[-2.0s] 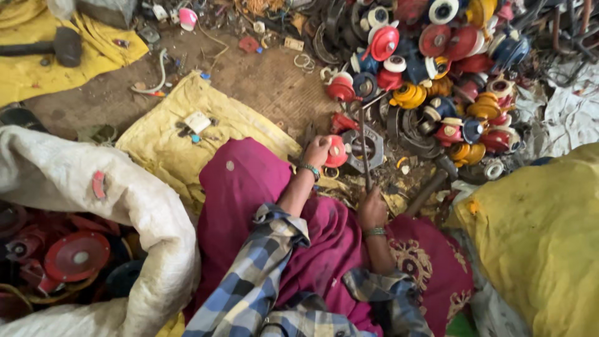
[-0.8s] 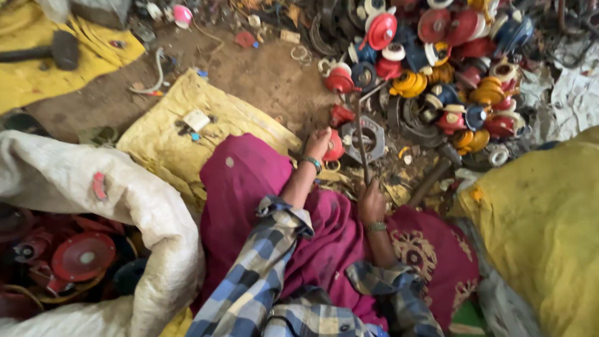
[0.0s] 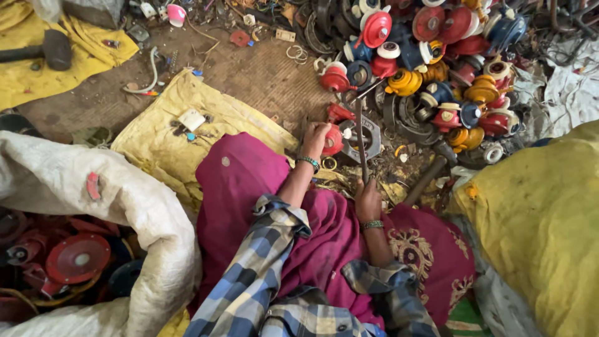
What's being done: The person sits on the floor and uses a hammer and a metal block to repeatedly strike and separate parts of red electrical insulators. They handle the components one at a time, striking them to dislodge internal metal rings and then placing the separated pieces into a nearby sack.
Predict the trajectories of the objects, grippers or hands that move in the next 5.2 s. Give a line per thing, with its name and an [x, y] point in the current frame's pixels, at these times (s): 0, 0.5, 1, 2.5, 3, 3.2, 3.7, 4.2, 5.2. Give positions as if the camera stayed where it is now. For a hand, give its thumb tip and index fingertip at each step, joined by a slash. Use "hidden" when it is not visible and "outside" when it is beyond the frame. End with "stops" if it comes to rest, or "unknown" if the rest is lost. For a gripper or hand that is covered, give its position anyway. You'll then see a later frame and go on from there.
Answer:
red round insulator: [331, 140] [331, 142] [327, 145] [343, 137] [349, 158] [352, 157] [339, 142] [336, 131] [323, 128]
long flat metal bar: [361, 142] [361, 141] [350, 141] [384, 155] stops
small metal insert: hidden hidden hidden hidden [368, 160] [369, 162] [406, 157] [388, 160] outside
left hand: [336, 107]/[332, 109] [350, 152]/[336, 118] [346, 156]/[327, 126] [349, 155]/[342, 123] [350, 174]/[353, 142] [350, 173]/[352, 142] [337, 160]/[334, 128] [340, 148]/[334, 121] [332, 124]/[324, 122]
right hand: [357, 171]/[366, 177] [357, 171]/[364, 175] [351, 173]/[361, 173] [377, 151]/[375, 143] [370, 165]/[372, 160] [374, 166]/[377, 160] [413, 162]/[416, 155] [391, 164]/[392, 160] [340, 19]/outside

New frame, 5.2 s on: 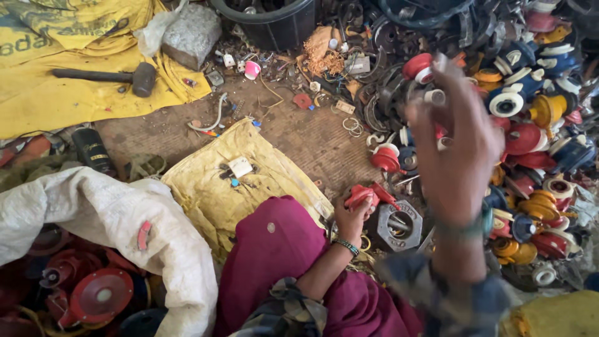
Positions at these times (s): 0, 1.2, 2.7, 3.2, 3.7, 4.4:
red round insulator: [360, 198] [372, 251] [370, 217] [376, 217] [379, 217] [381, 222]
steel hammer with wooden handle: [487, 277] [487, 277] [472, 271] [475, 276] [447, 269] [421, 254]
left hand: [370, 197]/[362, 192] [375, 217]/[384, 235] [374, 237]/[371, 203] [382, 234]/[371, 197] [381, 236]/[365, 211] [381, 240]/[366, 218]
right hand: [413, 123]/[429, 97] [366, 265]/[401, 238] [439, 271]/[455, 274] [462, 265]/[457, 265] [404, 298]/[435, 291] [392, 289]/[417, 278]

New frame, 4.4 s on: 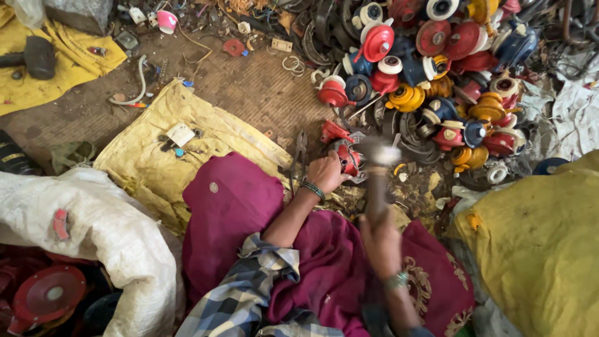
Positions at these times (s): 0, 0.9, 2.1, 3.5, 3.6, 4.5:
red round insulator: [347, 160] [347, 160] [363, 167] [374, 164] [377, 166] [380, 162]
steel hammer with wooden handle: [377, 180] [396, 181] [378, 214] stops
left hand: [350, 177]/[332, 159] [349, 176]/[330, 159] [362, 187]/[363, 156] [91, 134]/outside [171, 109]/[74, 121] [126, 168]/[128, 167]
right hand: [363, 218]/[385, 204] [374, 219]/[396, 208] [385, 178]/[375, 169] [385, 162]/[375, 151] [389, 165]/[379, 154] [378, 164]/[382, 144]

